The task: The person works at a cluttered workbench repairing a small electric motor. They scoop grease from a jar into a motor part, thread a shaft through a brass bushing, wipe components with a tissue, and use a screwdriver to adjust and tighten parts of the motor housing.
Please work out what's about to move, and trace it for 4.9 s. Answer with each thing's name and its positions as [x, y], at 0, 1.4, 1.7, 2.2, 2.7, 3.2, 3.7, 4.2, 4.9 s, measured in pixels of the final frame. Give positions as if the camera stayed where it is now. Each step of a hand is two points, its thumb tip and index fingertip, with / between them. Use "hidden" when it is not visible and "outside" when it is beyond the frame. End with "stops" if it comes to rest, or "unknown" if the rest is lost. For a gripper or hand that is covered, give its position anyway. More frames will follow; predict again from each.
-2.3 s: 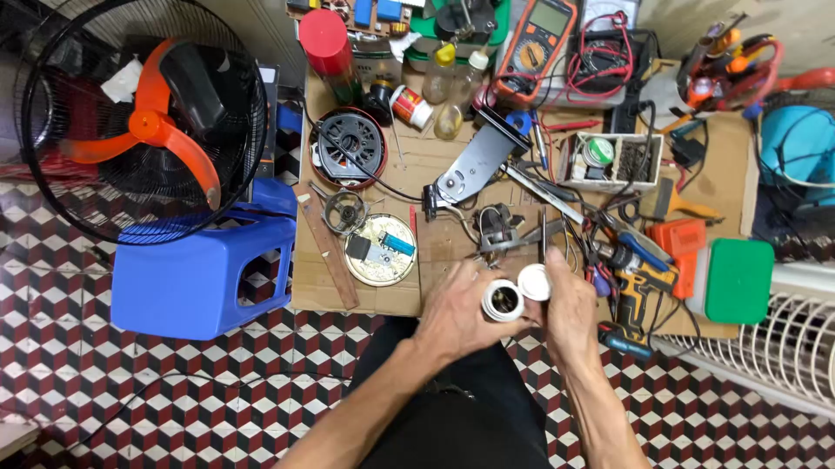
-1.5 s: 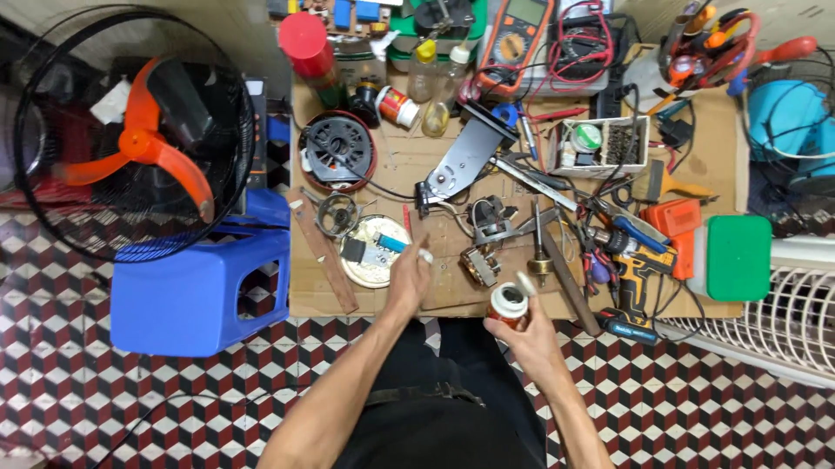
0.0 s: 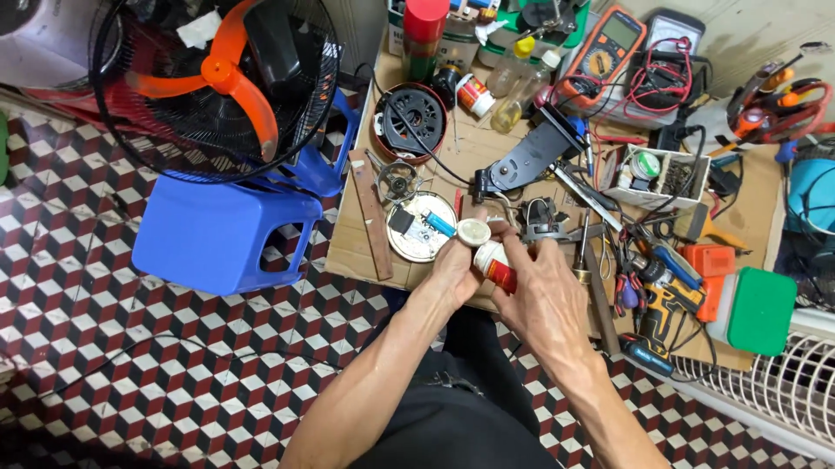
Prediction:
small pill bottle with white flip cap: [494, 266] [511, 262] [512, 265] [478, 159] [489, 151] [494, 138] stops
handful of washers and spacers: hidden [469, 236] [412, 243] [396, 257] [438, 233] [495, 263] [517, 276] [517, 277] [505, 276]
left hand: [479, 212]/[500, 224] [462, 199]/[491, 204] [403, 211]/[429, 210] [376, 225]/[406, 218] [419, 198]/[455, 189] [489, 221]/[521, 220] [519, 235]/[554, 236] [514, 236]/[551, 236] [504, 235]/[539, 239]
right hand: [494, 289]/[509, 239] [487, 278]/[520, 258] [489, 272]/[513, 252] [459, 167]/[493, 147] [490, 161]/[508, 143] [534, 253]/[533, 234] [541, 273]/[546, 255] [551, 273]/[552, 261] [551, 256]/[550, 257]

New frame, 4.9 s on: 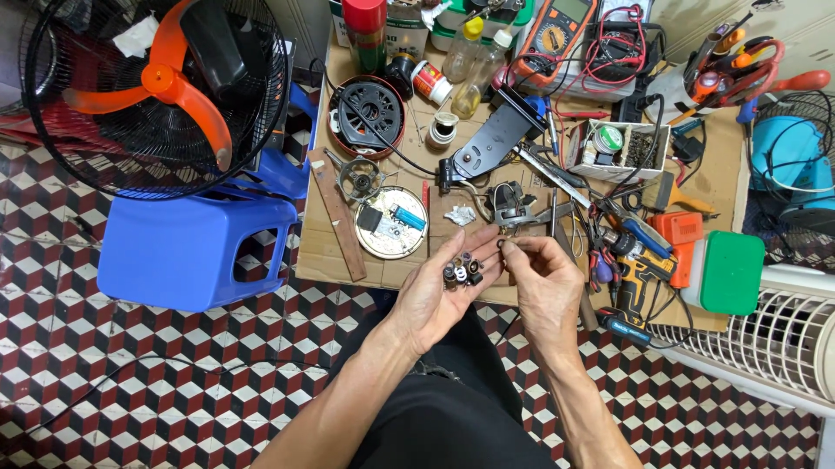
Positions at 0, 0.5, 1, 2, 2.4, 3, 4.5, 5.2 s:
small pill bottle with white flip cap: [442, 129] [442, 129] [442, 129] [442, 129] [442, 129] [442, 129] [467, 194] [433, 276]
handful of washers and spacers: [462, 271] [453, 273] [448, 269] [443, 267] [423, 258] [366, 273] [394, 242] [396, 251]
small thin washer: [501, 244] [495, 239] hidden hidden hidden [453, 266] stops
left hand: [456, 231]/[493, 230] [447, 235]/[484, 236] [441, 231]/[479, 226] [436, 230]/[473, 225] [417, 224]/[452, 220] [354, 241]/[384, 232] [367, 211]/[404, 192] [349, 220]/[408, 205]
right hand: [507, 247]/[507, 247] [507, 248]/[504, 246] [499, 259]/[496, 246] [505, 262]/[504, 243] [496, 273]/[493, 261] [466, 263]/[465, 255] [501, 179]/[491, 189] [456, 270]/[461, 250]

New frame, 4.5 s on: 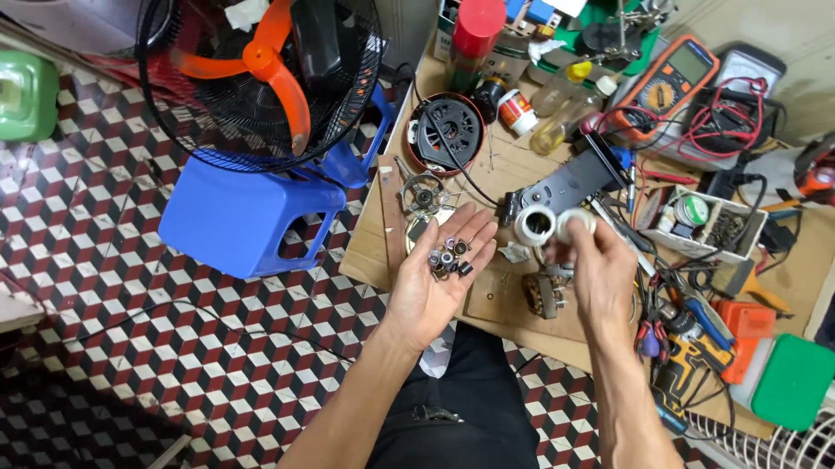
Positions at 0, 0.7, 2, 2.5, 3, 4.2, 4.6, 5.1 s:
small pill bottle with white flip cap: [535, 227] [481, 305] [446, 290] [438, 280] [467, 275] [542, 151] [535, 136] [540, 143]
handful of washers and spacers: [449, 258] [447, 266] [444, 289] [434, 279] [464, 275] hidden hidden hidden
small dark washer: hidden hidden hidden hidden hidden [498, 279] [498, 279] [513, 300]
left hand: [431, 220]/[472, 210] [410, 224]/[472, 223] [371, 233]/[461, 229] [376, 241]/[460, 196] [442, 283]/[436, 201] [547, 172]/[537, 132] [525, 153]/[529, 118] [504, 278]/[507, 269]
right hand: [575, 220]/[560, 226] [505, 303]/[514, 282] [476, 303]/[473, 281] [463, 298]/[469, 270] [518, 280]/[505, 255] [636, 217]/[661, 197] [524, 303]/[525, 300] [511, 285]/[518, 280]

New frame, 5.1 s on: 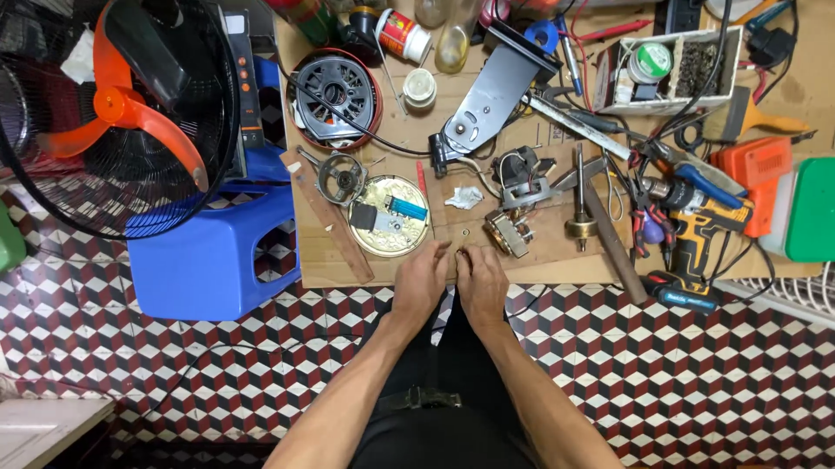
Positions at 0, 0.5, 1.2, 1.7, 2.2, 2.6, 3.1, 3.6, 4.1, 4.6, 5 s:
brass-colored rotor on steel shaft: [581, 228] [581, 228] [581, 228] [581, 228] [581, 228] [581, 228] [557, 217] [556, 206] [575, 230] [570, 236] [567, 237]
small thin washer: [465, 232] [478, 251] [500, 281] [503, 301] hidden hidden hidden hidden hidden hidden hidden
small dark washer: [471, 265] [493, 283] [505, 281] [508, 305] hidden hidden hidden hidden hidden hidden hidden
left hand: [445, 255]/[446, 243] [464, 242]/[471, 227] [491, 290]/[490, 281] [495, 314]/[497, 295] [506, 339]/[510, 302] [510, 340]/[517, 321] [520, 334]/[514, 328] [581, 329]/[575, 316] [591, 337]/[587, 315] [580, 343]/[578, 326] [570, 334]/[573, 319]
right hand: [460, 254]/[467, 246] [493, 288]/[493, 279] [514, 288]/[513, 279] [514, 318]/[511, 303] [520, 338]/[517, 320] [528, 337]/[529, 323] [574, 248]/[570, 237] [566, 236]/[573, 227] [677, 307]/[625, 272] [667, 324]/[619, 274] [664, 345]/[617, 279]

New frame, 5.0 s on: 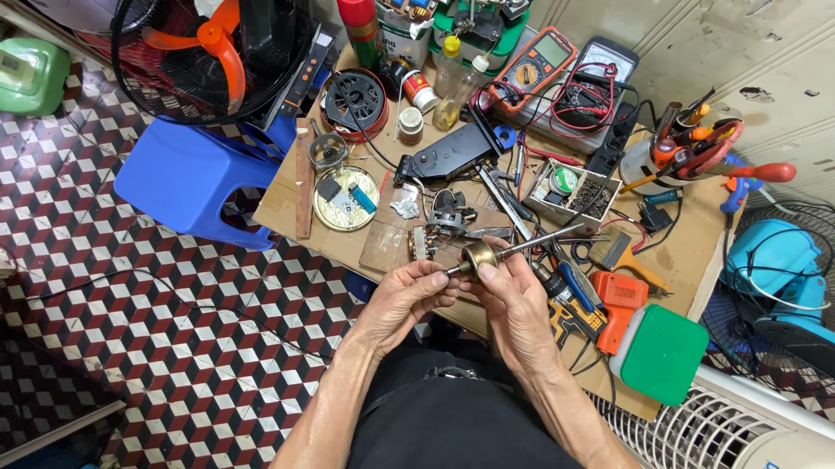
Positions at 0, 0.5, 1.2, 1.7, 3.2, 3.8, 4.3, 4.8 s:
brass-colored rotor on steel shaft: [479, 258] [486, 259] [483, 261] [485, 266] [484, 279] [486, 282] stops
left hand: [439, 276]/[447, 271] [440, 275]/[445, 265] [439, 273]/[447, 266] [444, 279]/[449, 263] [441, 295]/[447, 275] stops
right hand: [484, 269]/[481, 239] [486, 272]/[490, 239] [478, 277]/[496, 238] [491, 272]/[485, 258] [483, 302]/[493, 258] [482, 310]/[493, 265] [489, 304]/[504, 260] [488, 307]/[501, 263]

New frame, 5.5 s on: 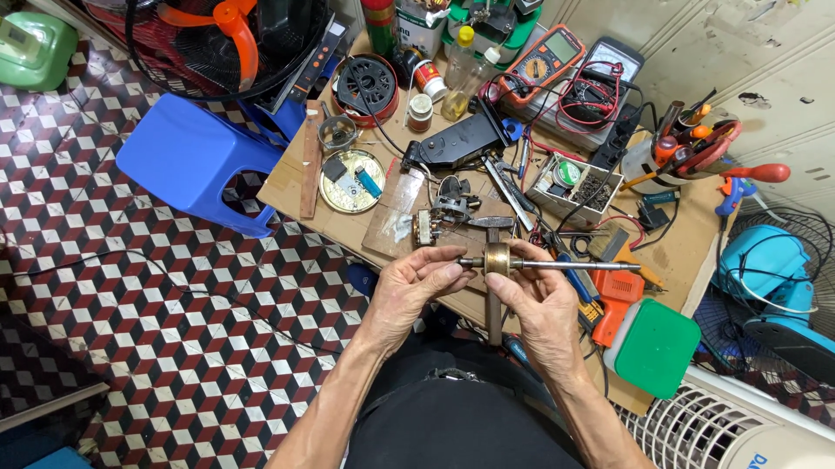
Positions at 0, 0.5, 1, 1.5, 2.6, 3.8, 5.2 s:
brass-colored rotor on steel shaft: [497, 261] [492, 266] [496, 273] [503, 267] [487, 274] [495, 266] [490, 260]
left hand: [452, 271]/[460, 253] [448, 272]/[457, 262] [455, 284]/[464, 267] [455, 273]/[469, 260] [447, 275]/[458, 263] [462, 278]/[471, 257] [445, 255]/[452, 260]
right hand: [495, 282]/[510, 243] [488, 292]/[502, 247] [502, 283]/[500, 260] [503, 279]/[502, 253] [485, 300]/[499, 252] [507, 279]/[494, 270] [485, 279]/[502, 245]

